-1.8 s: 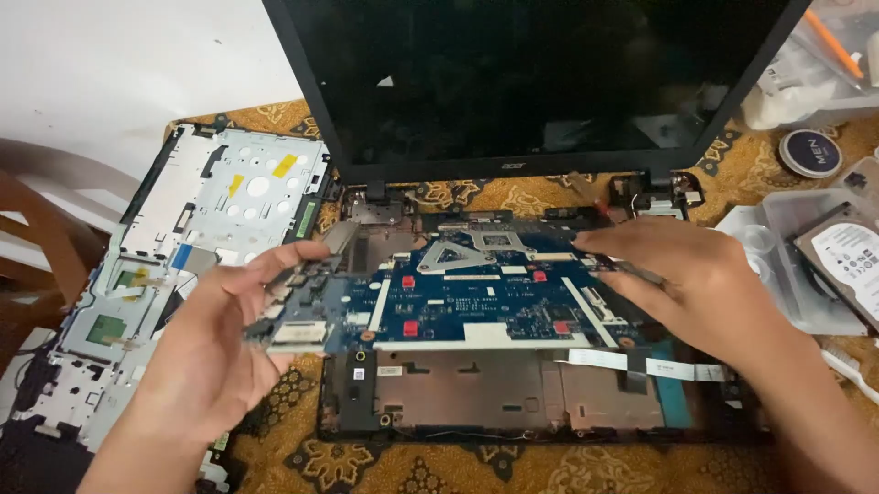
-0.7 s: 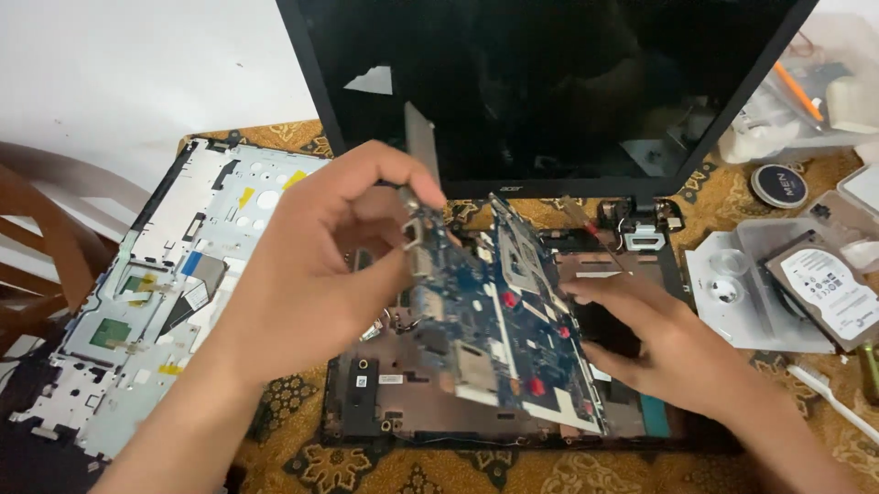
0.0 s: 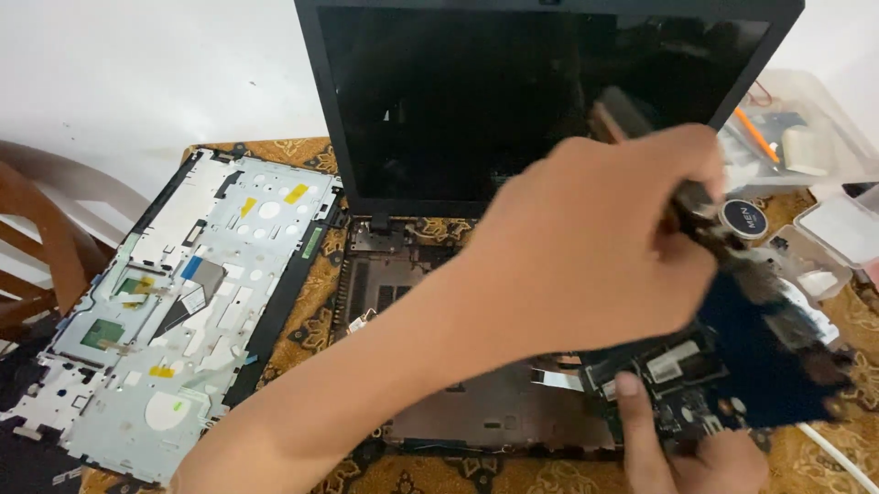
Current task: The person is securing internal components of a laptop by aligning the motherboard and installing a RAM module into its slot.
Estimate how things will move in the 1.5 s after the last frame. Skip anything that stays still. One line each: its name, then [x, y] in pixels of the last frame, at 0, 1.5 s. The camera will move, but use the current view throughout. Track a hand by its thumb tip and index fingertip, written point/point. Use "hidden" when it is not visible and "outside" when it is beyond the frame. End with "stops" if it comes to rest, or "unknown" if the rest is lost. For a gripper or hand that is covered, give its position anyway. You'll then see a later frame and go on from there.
blue laptop motherboard with copper heat pipe: [728, 336] [699, 320]
black RAM module with white label: [618, 383] [684, 372]
black RAM module with white label: [680, 361] [782, 333]
left hand: [683, 252]/[704, 219] [535, 263]/[544, 259]
right hand: [622, 379]/[678, 481] [727, 359]/[740, 432]

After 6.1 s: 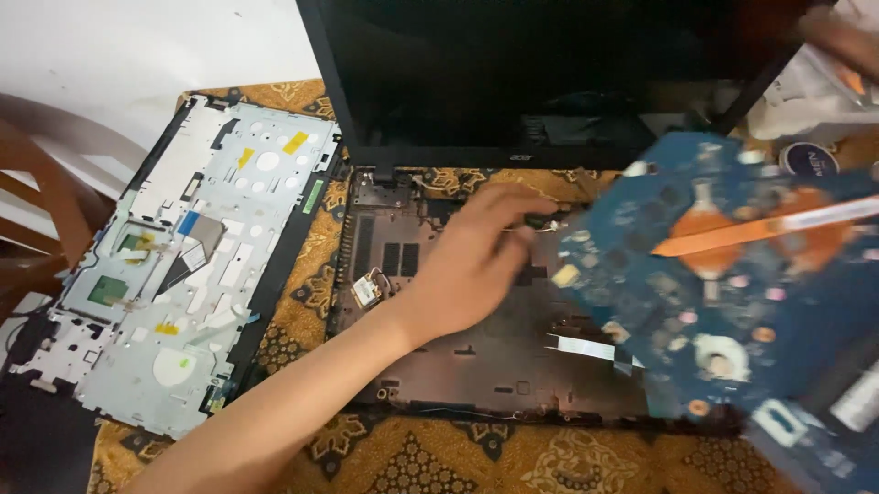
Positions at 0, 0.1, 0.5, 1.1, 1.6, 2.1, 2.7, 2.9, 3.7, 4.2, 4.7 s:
blue laptop motherboard with copper heat pipe: hidden [709, 293] [522, 298] [446, 302] [423, 331] [413, 336] [409, 335] [409, 334] [389, 339] stops
black RAM module with white label: hidden [783, 371] [529, 370] [415, 373] [374, 393] [364, 395] [361, 397] [364, 398] [367, 391] stops
black RAM module with white label: hidden [855, 283] [612, 304] [509, 333] [467, 384] [451, 387] [447, 386] [450, 386] [438, 386] stops
thin power cable with white connector: [544, 226] hidden hidden hidden [446, 267] stops
left hand: [520, 230]/[549, 208] [466, 227]/[517, 222] [378, 312]/[382, 266] [290, 281]/[293, 262] [300, 272]/[296, 275] [320, 301]/[279, 255] [317, 311]/[280, 257] [308, 307]/[278, 255] [390, 414]/[393, 400] [385, 415]/[395, 396] [391, 440]/[403, 399]

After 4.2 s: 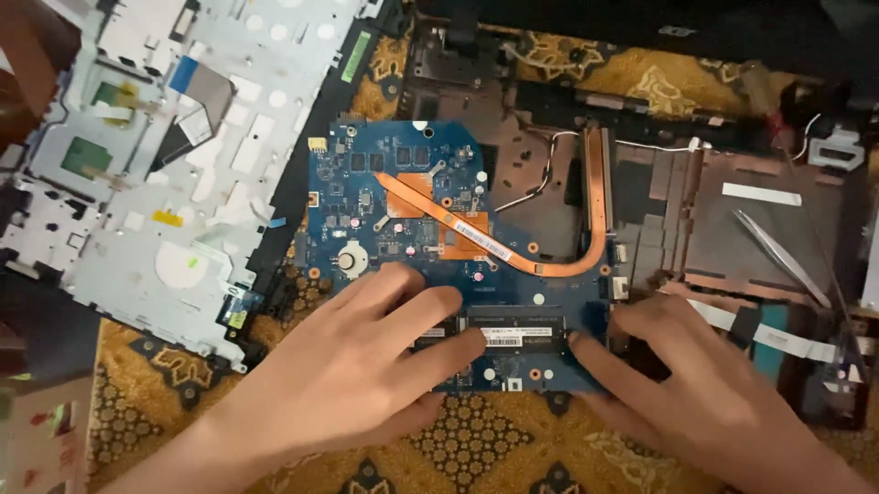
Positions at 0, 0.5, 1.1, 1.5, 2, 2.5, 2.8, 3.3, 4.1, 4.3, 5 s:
left hand: [449, 356]/[469, 340] [449, 380]/[475, 341] [454, 388]/[470, 353] [450, 378]/[464, 350] [450, 377]/[469, 348] [460, 376]/[462, 344] [461, 385]/[460, 343] [460, 380]/[466, 339] [458, 390]/[466, 338] [455, 388]/[460, 341] [452, 384]/[466, 342]
right hand: [602, 401]/[580, 338] [573, 412]/[582, 349] [583, 399]/[573, 339] [594, 401]/[569, 345] [597, 386]/[575, 341] [603, 404]/[575, 350] stops

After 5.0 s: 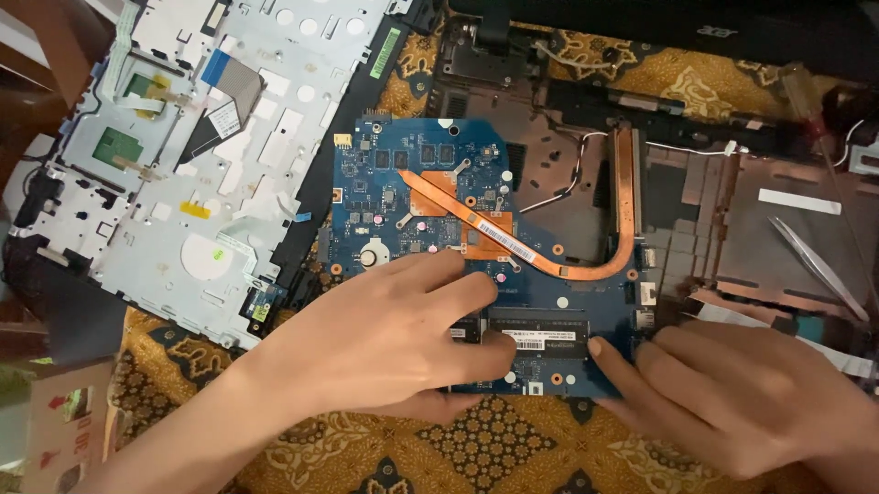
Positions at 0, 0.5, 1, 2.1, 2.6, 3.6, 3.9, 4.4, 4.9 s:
black RAM module with white label: [463, 332] [463, 332] [463, 332] [463, 332] [463, 332] [463, 332] [463, 332] [441, 334] [421, 355]
left hand: [471, 394]/[488, 353] [479, 394]/[475, 352] [507, 371]/[493, 310] [504, 366]/[488, 315] [391, 367]/[383, 314] [377, 335]/[342, 259] [374, 338]/[343, 260] [372, 335]/[349, 269] [358, 371]/[368, 326]
right hand: [619, 422]/[598, 361] [617, 423]/[600, 365] [611, 428]/[600, 364] [578, 372]/[584, 309] [580, 382]/[587, 299] [504, 401]/[486, 346] [507, 405]/[490, 349] [501, 408]/[491, 353] [521, 405]/[525, 346]

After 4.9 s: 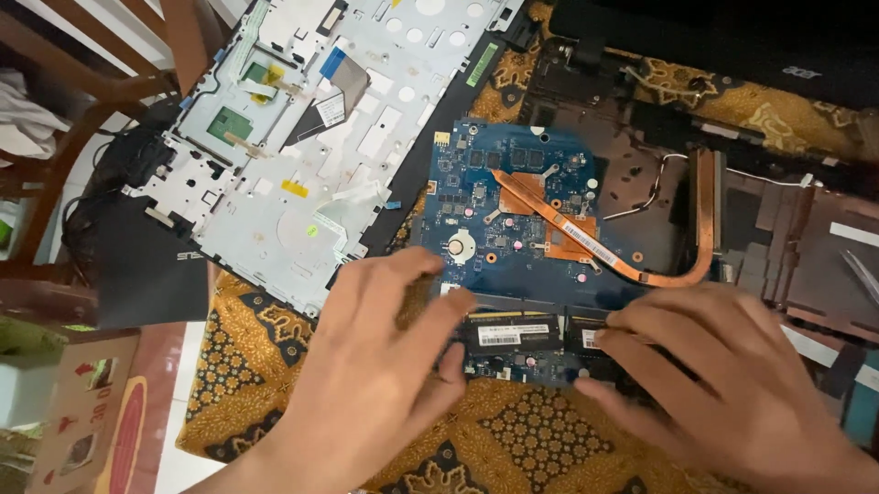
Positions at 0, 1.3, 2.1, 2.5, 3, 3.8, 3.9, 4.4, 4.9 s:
black RAM module with white label: [512, 333] [730, 305] [871, 283] [829, 272] stops
black RAM module with white label: [593, 338] hidden outside [825, 352] [743, 365] [582, 272] [576, 262] [582, 247] [636, 308]
metal tweezers: [864, 274] [864, 274] [864, 274] [864, 274] [864, 274] [857, 279] [856, 280] [852, 269] [680, 358]
left hand: [447, 344]/[467, 301] [747, 347]/[724, 331] outside/[874, 279] outside [757, 382]/[766, 307] [641, 269]/[625, 287] [630, 258]/[623, 259] [607, 254]/[607, 231] [665, 327]/[652, 276]
right hand: [589, 399]/[598, 342] outside outside outside [793, 395]/[854, 331] [871, 301]/[854, 282] outside outside [746, 374]/[742, 337]

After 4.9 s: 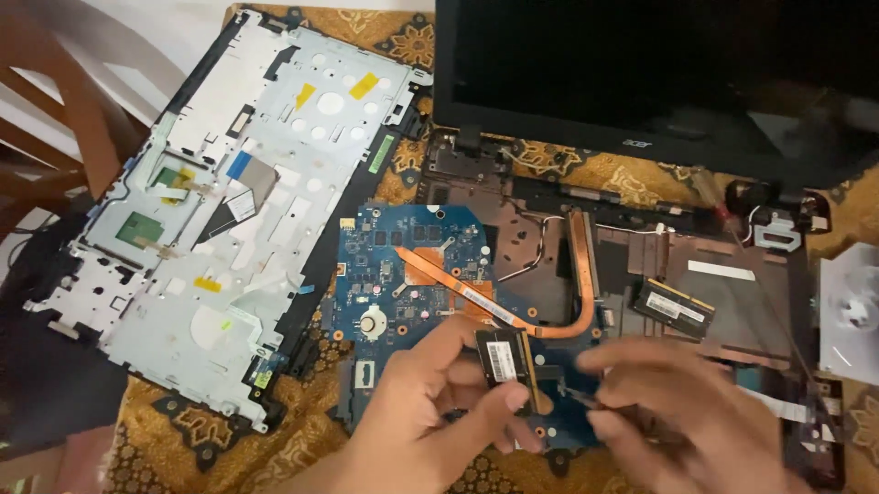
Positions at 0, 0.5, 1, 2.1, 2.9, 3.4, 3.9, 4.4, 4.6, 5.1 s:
black RAM module with white label: [507, 368] [500, 379] [506, 387] [517, 410] [514, 420] [518, 424] [516, 427] [512, 427] [509, 430] [525, 428]
metal tweezers: [582, 398] [581, 404] [558, 416] [540, 428] [546, 449] [539, 466] [542, 472] [547, 476] [547, 477] [554, 467]
left hand: [516, 388]/[514, 338] [515, 390]/[506, 350] [524, 410]/[520, 374] [534, 422]/[540, 393] [540, 433]/[543, 406] [531, 434]/[550, 415] [554, 456]/[559, 425] [552, 455]/[555, 425] [553, 455]/[555, 427] [542, 449]/[543, 412]
right hand: [608, 415]/[600, 381] [591, 427]/[577, 376] [575, 431]/[560, 396] [575, 445]/[570, 407] [582, 449]/[572, 421] [582, 471]/[574, 434] [580, 471]/[573, 446] [582, 483]/[577, 445] [581, 471]/[576, 447] [593, 473]/[579, 440]

